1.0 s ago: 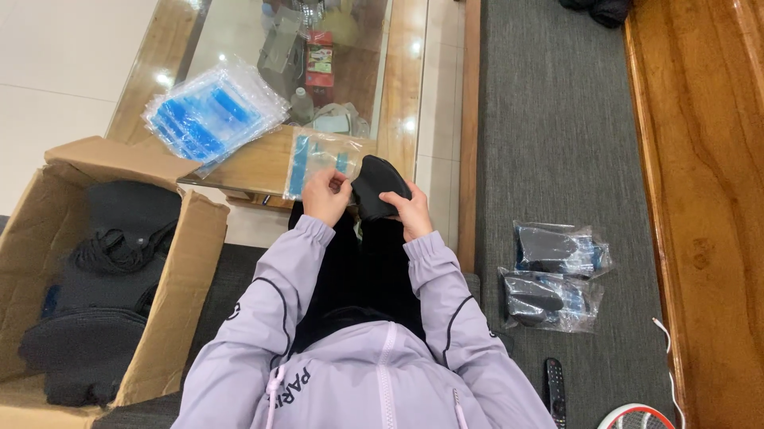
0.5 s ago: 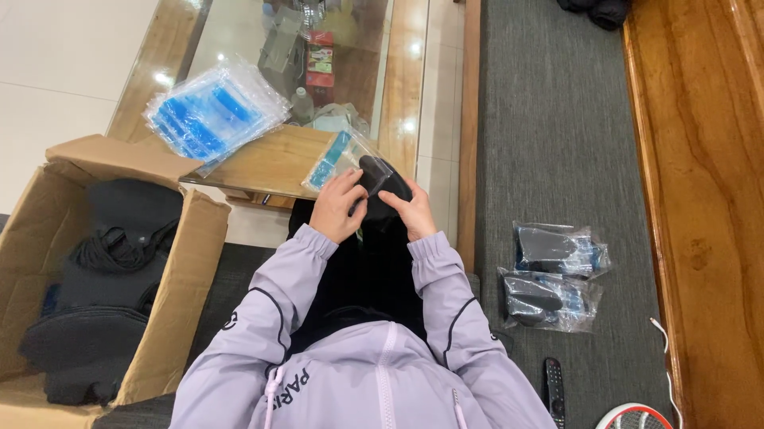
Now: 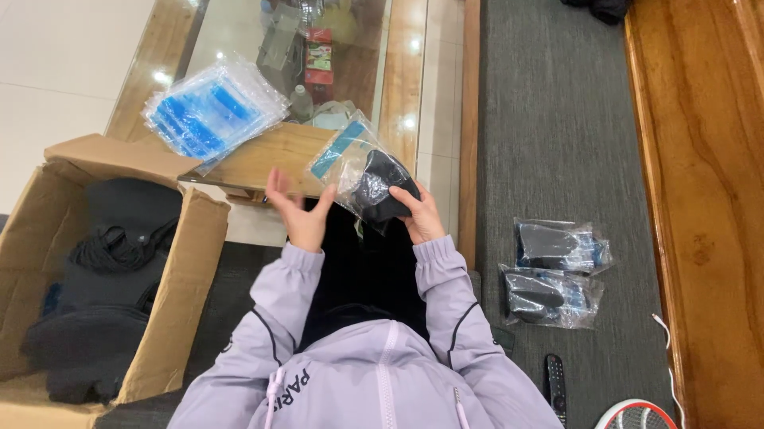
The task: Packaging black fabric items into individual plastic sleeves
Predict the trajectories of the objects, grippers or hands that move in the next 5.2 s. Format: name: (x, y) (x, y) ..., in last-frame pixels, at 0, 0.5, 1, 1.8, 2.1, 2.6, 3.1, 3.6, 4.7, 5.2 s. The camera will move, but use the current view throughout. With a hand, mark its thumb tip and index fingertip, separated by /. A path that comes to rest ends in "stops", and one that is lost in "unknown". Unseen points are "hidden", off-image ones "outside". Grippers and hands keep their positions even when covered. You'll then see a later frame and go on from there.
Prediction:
stack of black fabric masks: (384, 187) (366, 191) (370, 205) (347, 192) (366, 176) (376, 179) (416, 185) (513, 275) (532, 302) (539, 314)
clear plastic sleeve with blue print: (358, 169) (354, 188) (362, 204) (354, 189) (366, 171) (378, 176) (419, 182) (522, 275) (543, 303) (551, 313)
left hand: (335, 190)/(271, 171) (364, 205)/(357, 187) (311, 198)/(323, 169) (347, 196)/(335, 171) (362, 190)/(347, 148) (367, 181)/(365, 157) (340, 209)/(334, 191) (336, 229)/(335, 215) stops
right hand: (385, 188)/(394, 179) (380, 199)/(386, 179) (389, 206)/(394, 180) (359, 208)/(384, 170) (370, 195)/(390, 153) (373, 191)/(393, 159) (418, 194)/(433, 183) (507, 276)/(523, 278) (527, 304)/(548, 312) (536, 314)/(561, 323)

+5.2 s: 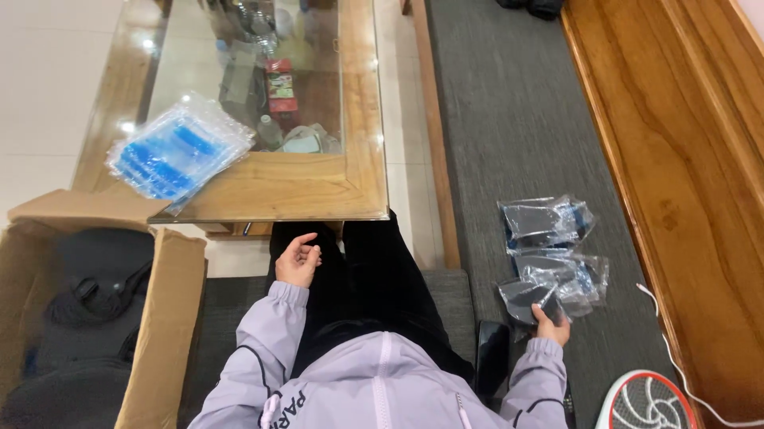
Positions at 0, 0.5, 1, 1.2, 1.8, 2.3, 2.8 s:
stack of black fabric masks: (66, 399) (66, 399) (66, 399) (66, 399) (82, 379) (59, 389) (307, 201)
left hand: (316, 247)/(314, 234) (315, 245)/(313, 233) (248, 272)/(242, 248) (107, 302)/(87, 279) (76, 390)/(47, 354) (46, 402)/(3, 383) (320, 212)/(306, 166)
right hand: (529, 301)/(554, 305) (544, 308)/(581, 321) (447, 238)/(450, 229) (377, 255)/(371, 248) (374, 256)/(370, 252) (368, 259)/(361, 256) (322, 208)/(314, 186)

